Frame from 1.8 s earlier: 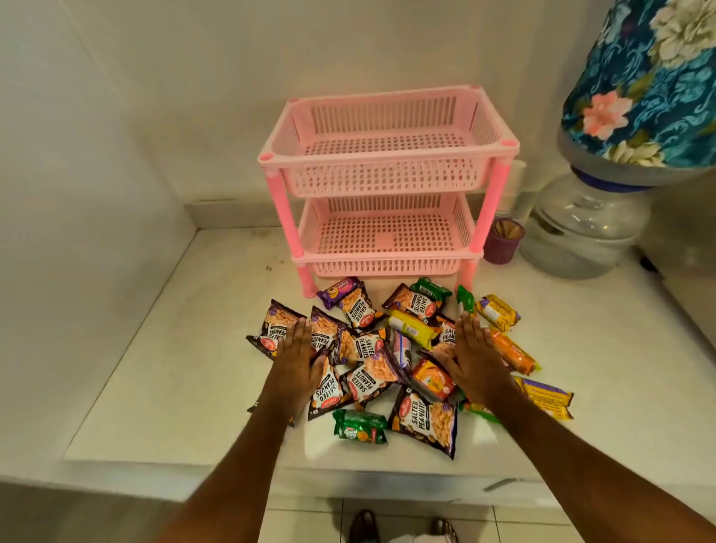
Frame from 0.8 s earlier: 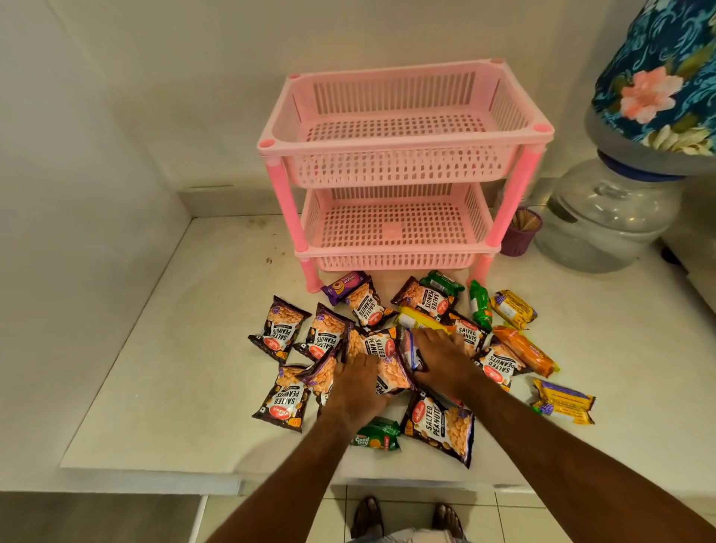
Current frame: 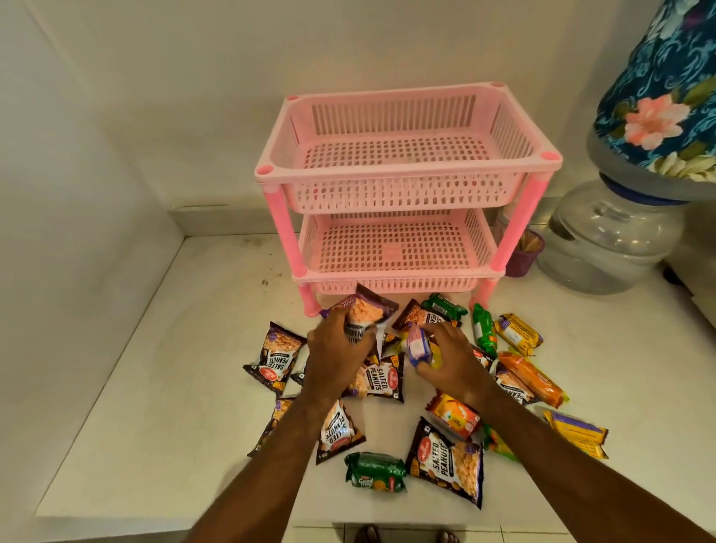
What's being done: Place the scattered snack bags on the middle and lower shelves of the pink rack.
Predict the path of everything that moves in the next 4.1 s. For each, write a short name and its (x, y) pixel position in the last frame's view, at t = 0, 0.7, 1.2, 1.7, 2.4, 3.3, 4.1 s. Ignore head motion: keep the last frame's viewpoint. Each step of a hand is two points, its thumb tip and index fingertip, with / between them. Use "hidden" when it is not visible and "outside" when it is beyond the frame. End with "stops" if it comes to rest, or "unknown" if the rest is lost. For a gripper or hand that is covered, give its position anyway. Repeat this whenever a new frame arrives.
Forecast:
small salted peanuts bag: (367, 313) (350, 232) (350, 249) (350, 249) (337, 260) stops
lilac and blue cookie pack: (418, 346) (383, 247) (382, 246) (379, 244) (366, 259) stops
small salted peanuts bag: (378, 377) (378, 377) (378, 377) (378, 377) (378, 377) (388, 376) (382, 336)
yellow and orange biscuit pack: (425, 350) (425, 350) (425, 350) (425, 350) (425, 350) (423, 350) (432, 329)
left hand: (375, 327)/(362, 316) (351, 237)/(331, 216) (339, 257)/(335, 229) (341, 257)/(340, 252) (347, 326)/(338, 302) (385, 388)/(380, 350) (395, 332)/(379, 315)
right hand: (414, 362)/(421, 328) (377, 266)/(388, 235) (375, 262)/(385, 232) (373, 262)/(376, 224) (367, 258)/(365, 247) (427, 363)/(429, 341) (441, 337)/(443, 326)

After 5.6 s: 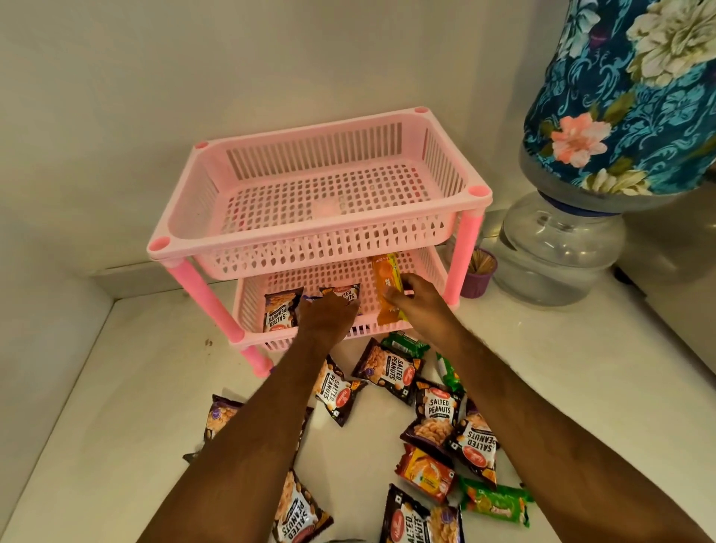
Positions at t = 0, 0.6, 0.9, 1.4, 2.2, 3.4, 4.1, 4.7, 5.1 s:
small salted peanuts bag: (434, 414) (434, 414) (434, 414) (434, 414) (438, 408) (395, 316) (396, 285) (404, 287) (409, 288)
left hand: (353, 309)/(349, 307) (347, 358)/(335, 320) (347, 365)/(334, 320) (361, 384)/(342, 340) (441, 412)/(421, 394) (397, 327)/(377, 305) (344, 372)/(330, 326) (313, 404)/(306, 374) (379, 394)/(369, 390)
right hand: (383, 285)/(383, 282) (375, 289)/(389, 281) (382, 292)/(387, 284) (415, 339)/(425, 322) (482, 380)/(488, 354) (399, 347)/(404, 300) (406, 289)/(401, 262) (385, 300)/(386, 292) (407, 355)/(405, 344)

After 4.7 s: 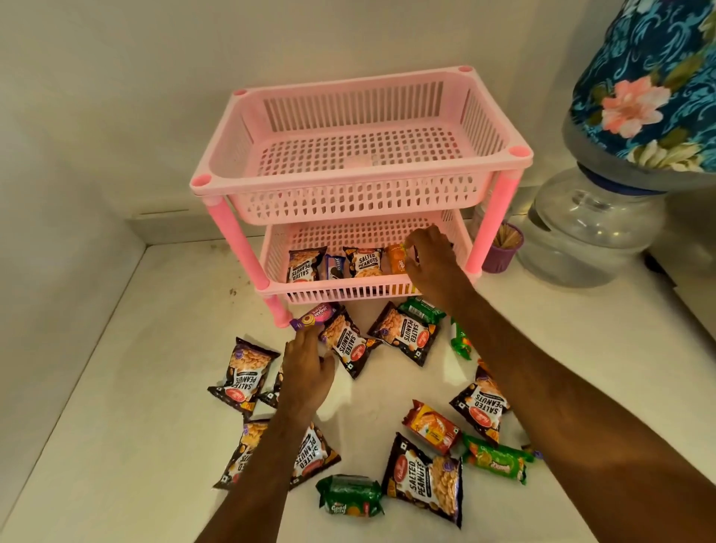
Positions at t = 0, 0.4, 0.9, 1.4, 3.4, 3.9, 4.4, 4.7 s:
small salted peanuts bag: (404, 331) (404, 331) (403, 336) (405, 355) (310, 237) stops
dark green biscuit pack: (422, 310) (415, 309) (416, 315) (421, 329) (356, 246) (344, 241) (335, 237) (340, 236)
left hand: (331, 353)/(325, 326) (394, 351)/(383, 348) (412, 340)/(404, 343) (414, 364)/(408, 358) (330, 288)/(319, 265) (332, 311)/(316, 276) (328, 313)/(316, 274) (328, 315)/(316, 275)
right hand: (408, 262)/(410, 254) (424, 319)/(423, 309) (424, 331)/(426, 316) (424, 346)/(431, 326) (353, 254)/(361, 236) unknown

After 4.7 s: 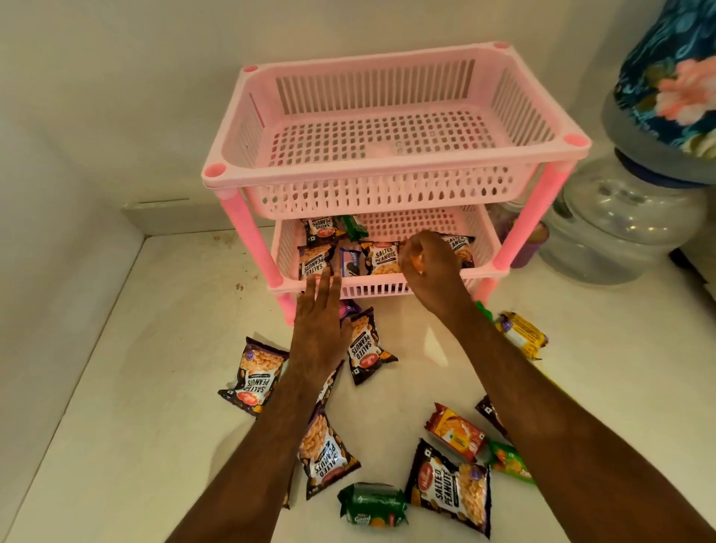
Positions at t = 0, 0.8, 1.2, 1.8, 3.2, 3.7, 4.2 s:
small salted peanuts bag: (366, 345) (378, 338) (391, 356) (401, 298) (388, 224) stops
bright green biscuit pack: (483, 311) (469, 327) (460, 339) (443, 278) (436, 236) (426, 229) (416, 222)
left hand: (347, 315)/(333, 273) (392, 356)/(373, 327) (398, 374)/(390, 341) (414, 312)/(397, 275) (394, 255)/(384, 231) unknown
right hand: (402, 259)/(408, 255) (467, 341)/(468, 318) (460, 352)/(465, 328) (438, 289)/(451, 264) (438, 233)/(437, 228) unknown

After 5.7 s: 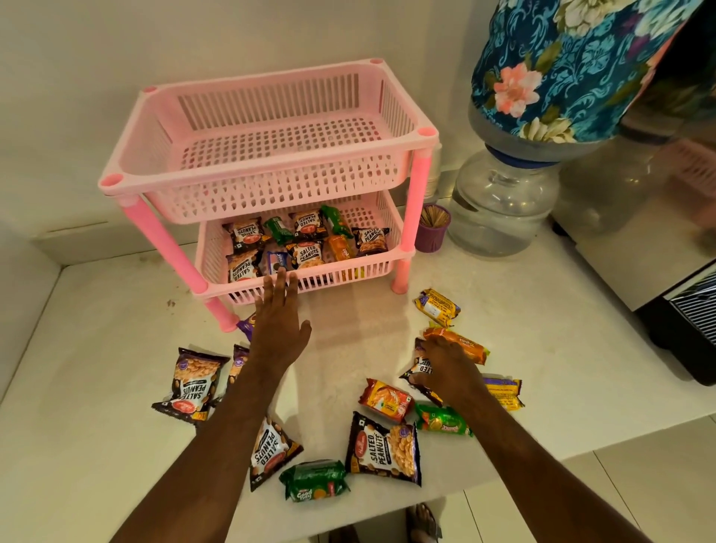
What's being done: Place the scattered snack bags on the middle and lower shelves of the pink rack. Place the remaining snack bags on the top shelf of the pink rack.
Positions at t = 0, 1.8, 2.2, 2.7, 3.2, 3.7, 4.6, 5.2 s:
small salted peanuts bag: (423, 371) (364, 219) (357, 212) stops
large salted peanuts bag: (384, 449) (384, 449) (384, 449) (384, 449) (395, 449) (372, 431) (182, 167) (189, 140)
red and orange biscuit pack: (386, 400) (386, 400) (386, 400) (386, 400) (378, 393) (379, 382) (294, 214) (231, 107)
left hand: (307, 322)/(289, 275) (298, 321)/(286, 271) (303, 323)/(287, 274) (373, 396)/(349, 377) (388, 452)/(386, 418) (357, 430)/(361, 405) (162, 155)/(142, 169) (182, 133)/(153, 127)
right hand: (409, 375)/(421, 342) (358, 230)/(352, 213) (350, 240)/(346, 216) (376, 377)/(378, 348) (378, 405)/(383, 377) (379, 385)/(381, 363) (278, 226)/(282, 174) (222, 119)/(223, 76)

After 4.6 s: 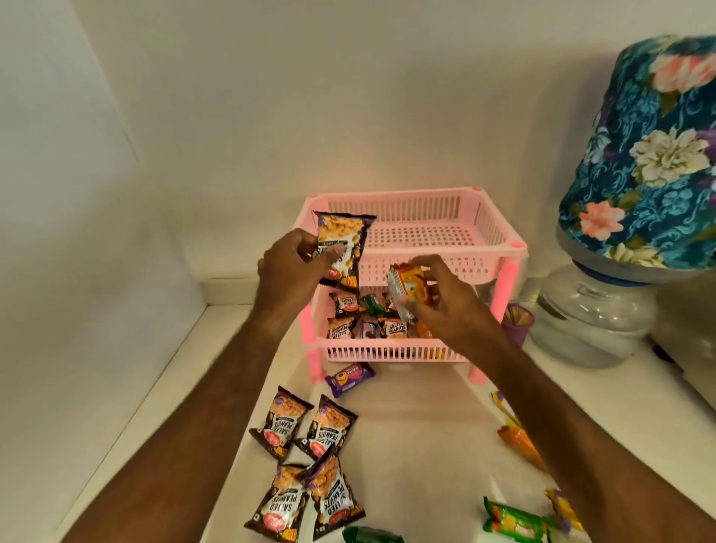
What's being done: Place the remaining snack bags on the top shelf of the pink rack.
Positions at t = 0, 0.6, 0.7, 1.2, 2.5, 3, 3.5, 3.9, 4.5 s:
large salted peanuts bag: (341, 249) (336, 230) (337, 240) (336, 249) (332, 247) (332, 247) (332, 247) (332, 247) hidden
red and orange biscuit pack: (409, 289) (372, 214) (369, 228) (358, 245) (365, 252) (365, 252) (365, 252) (365, 252) hidden
purple and pink biscuit pack: (350, 378) (350, 378) (350, 378) (350, 378) (350, 378) (342, 376) (372, 396) (392, 370) (447, 263)
small salted peanuts bag: (327, 429) (327, 429) (327, 429) (327, 429) (333, 427) (330, 426) (328, 418) (337, 382) (384, 242)
left hand: (339, 241)/(322, 247) (336, 226)/(318, 221) (335, 237)/(318, 228) (323, 244)/(321, 233) (332, 416)/(323, 399) (328, 431)/(317, 401) (321, 420)/(317, 388) (340, 379)/(324, 349) (384, 243)/(369, 216)
right hand: (399, 295)/(409, 261) (367, 221)/(374, 196) (365, 234)/(372, 210) (348, 250)/(367, 240) (354, 391)/(352, 377) (359, 393)/(351, 367) (379, 410)/(388, 390) (384, 388)/(400, 367) (444, 279)/(465, 255)

